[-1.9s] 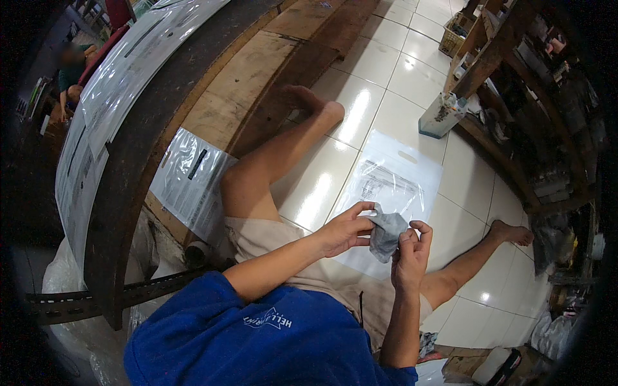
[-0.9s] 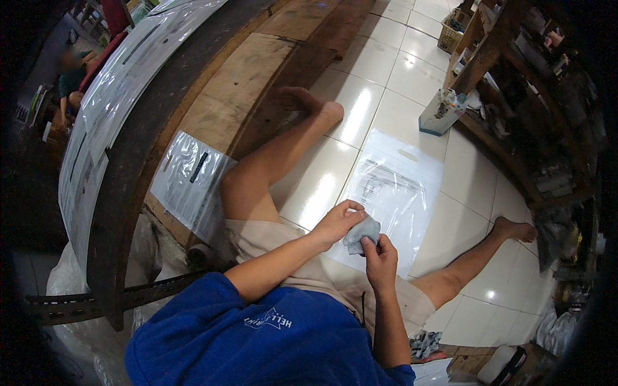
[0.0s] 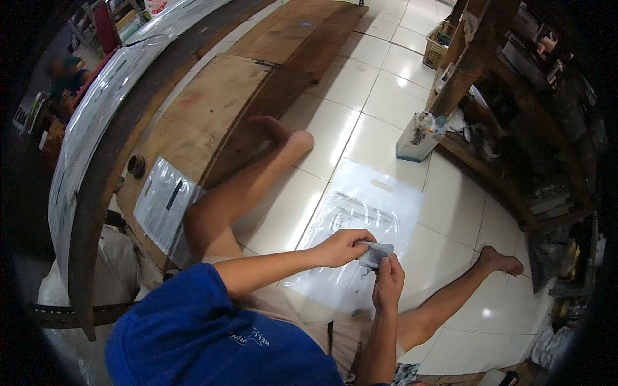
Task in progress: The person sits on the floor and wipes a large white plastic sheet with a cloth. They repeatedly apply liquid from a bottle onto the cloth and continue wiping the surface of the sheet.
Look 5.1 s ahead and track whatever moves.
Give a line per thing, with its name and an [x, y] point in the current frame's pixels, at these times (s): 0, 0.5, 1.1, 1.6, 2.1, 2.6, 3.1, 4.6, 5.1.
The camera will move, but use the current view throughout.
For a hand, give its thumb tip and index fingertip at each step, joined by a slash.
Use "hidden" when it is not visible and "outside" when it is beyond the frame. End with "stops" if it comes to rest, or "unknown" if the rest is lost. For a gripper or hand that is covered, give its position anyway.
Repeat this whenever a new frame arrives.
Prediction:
small grey cloth: [375, 255] [414, 248] [414, 240] [386, 240] [392, 229] [396, 231] [423, 221] [304, 278] [340, 218]
stained plastic bottle: [420, 137] [418, 134] [374, 202] [369, 190] [389, 175] [393, 179] [411, 171] [423, 139] [423, 139]
left hand: [366, 249]/[372, 243] [410, 140]/[405, 111] [367, 218]/[398, 190] [386, 221]/[405, 212] [407, 217]/[419, 210] [408, 218]/[424, 211] [400, 168]/[415, 145] [303, 315]/[310, 297] [304, 317]/[309, 297]
right hand: [380, 257]/[378, 256] [420, 246]/[424, 249] [422, 244]/[427, 240] [404, 240]/[406, 229] [404, 237]/[406, 228] [409, 237]/[409, 226] [433, 225]/[435, 216] [310, 286]/[305, 275] [345, 218]/[344, 215]

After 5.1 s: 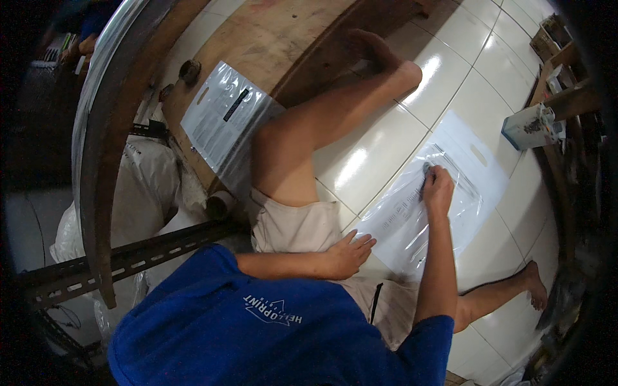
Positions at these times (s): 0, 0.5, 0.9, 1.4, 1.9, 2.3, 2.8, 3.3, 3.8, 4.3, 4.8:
small grey cloth: [427, 172] [395, 196] [379, 216] [408, 188] [422, 172] [379, 210] [436, 173] [431, 162] [426, 157] [430, 150] [426, 154]
left hand: [357, 270]/[369, 249] [351, 268]/[357, 241] [353, 269]/[358, 243] [353, 269]/[358, 243] [352, 268]/[359, 244] [351, 269]/[355, 245] [364, 250]/[372, 225] [396, 173]/[433, 140] [408, 168]/[436, 134] [405, 170]/[434, 132] [402, 176]/[433, 135]
right hand: [432, 174]/[432, 170] [395, 204]/[395, 195] [383, 223]/[384, 219] [410, 195]/[413, 183] [424, 176]/[426, 172] [378, 219]/[378, 210] [439, 174]/[442, 172] [431, 163]/[435, 162] [424, 160]/[427, 156] [428, 152]/[430, 150] [424, 157]/[426, 153]

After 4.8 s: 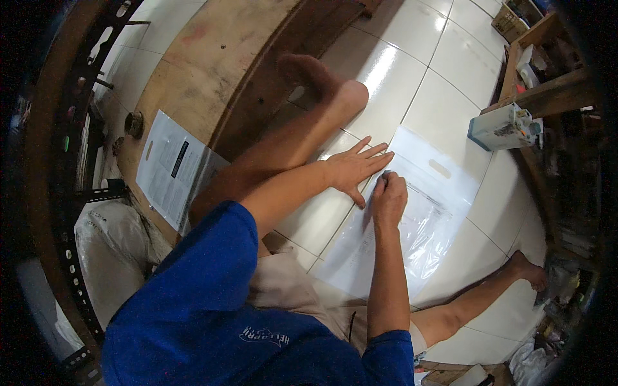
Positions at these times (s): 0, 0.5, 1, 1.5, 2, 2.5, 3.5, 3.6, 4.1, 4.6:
small grey cloth: [385, 177] [383, 173] [388, 169] [403, 176] [434, 202] [455, 215] [445, 213] [445, 218] [441, 224] [442, 231]
right hand: [383, 181]/[385, 176] [380, 175]/[382, 172] [387, 174]/[389, 168] [400, 181]/[404, 173] [432, 204]/[434, 199] [453, 215]/[454, 213] [443, 215]/[443, 212] [443, 219]/[443, 216] [436, 222]/[435, 221] [441, 230]/[442, 228]

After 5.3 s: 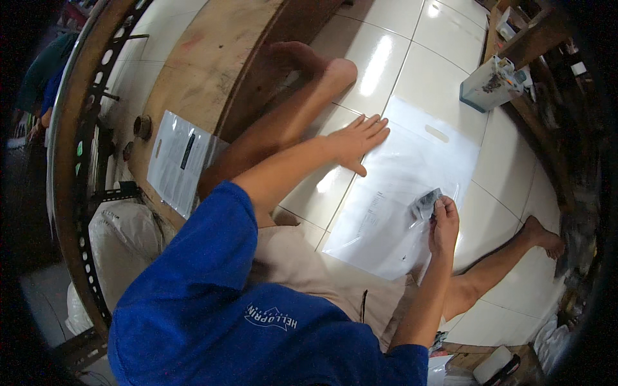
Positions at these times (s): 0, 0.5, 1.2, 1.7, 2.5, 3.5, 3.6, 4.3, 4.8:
small grey cloth: [425, 205] [397, 229] [381, 195] [370, 205] [389, 193] [406, 180] [410, 186] [368, 245] [365, 240]
left hand: [365, 174]/[385, 131] [348, 274]/[356, 248] [342, 278]/[343, 263] [342, 278]/[343, 265] [340, 278]/[343, 263] [340, 279]/[343, 261] [339, 279]/[343, 260] [345, 284]/[351, 265] [344, 286]/[347, 268]
right hand: [437, 203]/[436, 201] [400, 227]/[405, 219] [384, 199]/[384, 196] [373, 215]/[371, 208] [390, 200]/[392, 193] [408, 183]/[411, 177] [412, 183]/[415, 179] [367, 253]/[372, 243] [370, 245]/[369, 242]

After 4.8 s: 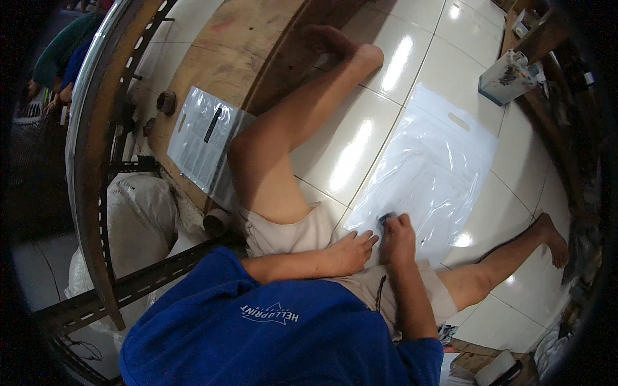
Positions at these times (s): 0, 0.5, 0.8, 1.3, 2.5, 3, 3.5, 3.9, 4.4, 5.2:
small grey cloth: [386, 221] [382, 228] [427, 168] [406, 248] [443, 226] [449, 225] [452, 227] [429, 239] [403, 235] [459, 183]
left hand: [362, 268]/[365, 250] [363, 268]/[367, 251] [363, 268]/[367, 249] [381, 278]/[393, 265] [377, 279]/[393, 262] [378, 277]/[394, 261] [378, 276]/[393, 263] [375, 276]/[392, 263] [376, 278]/[388, 266] [378, 276]/[394, 264]
right hand: [390, 227]/[390, 223] [387, 229]/[389, 227] [432, 166]/[436, 167] [413, 249]/[415, 250] [449, 224]/[451, 228] [455, 228]/[457, 232] [455, 228]/[458, 231] [431, 237]/[435, 241] [410, 233]/[414, 234] [466, 182]/[468, 187]

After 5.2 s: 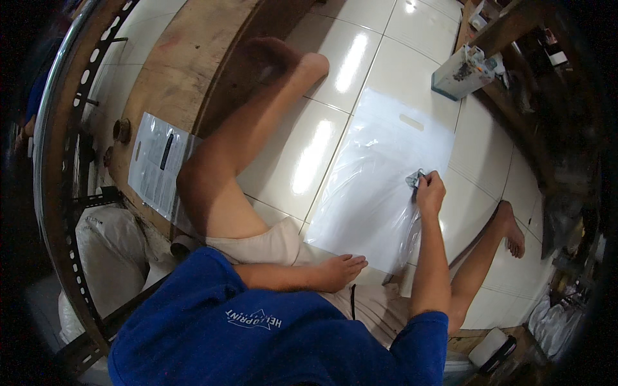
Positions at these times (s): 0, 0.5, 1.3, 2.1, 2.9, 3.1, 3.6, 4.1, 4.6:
small grey cloth: [415, 180] [416, 182] [420, 191] [407, 182] [385, 197] [378, 197] [367, 214] [370, 199] [368, 179]
left hand: [346, 281]/[360, 268] [351, 282]/[368, 269] [351, 281]/[368, 268] [348, 286]/[366, 272] [353, 286]/[367, 273] [352, 289]/[365, 276] stops
right hand: [422, 179]/[425, 183] [421, 180]/[426, 183] [429, 190]/[432, 195] [412, 179]/[416, 183] [396, 191]/[400, 193] [385, 194]/[390, 197] [375, 210]/[379, 215] [379, 194]/[384, 197] [376, 176]/[380, 180]

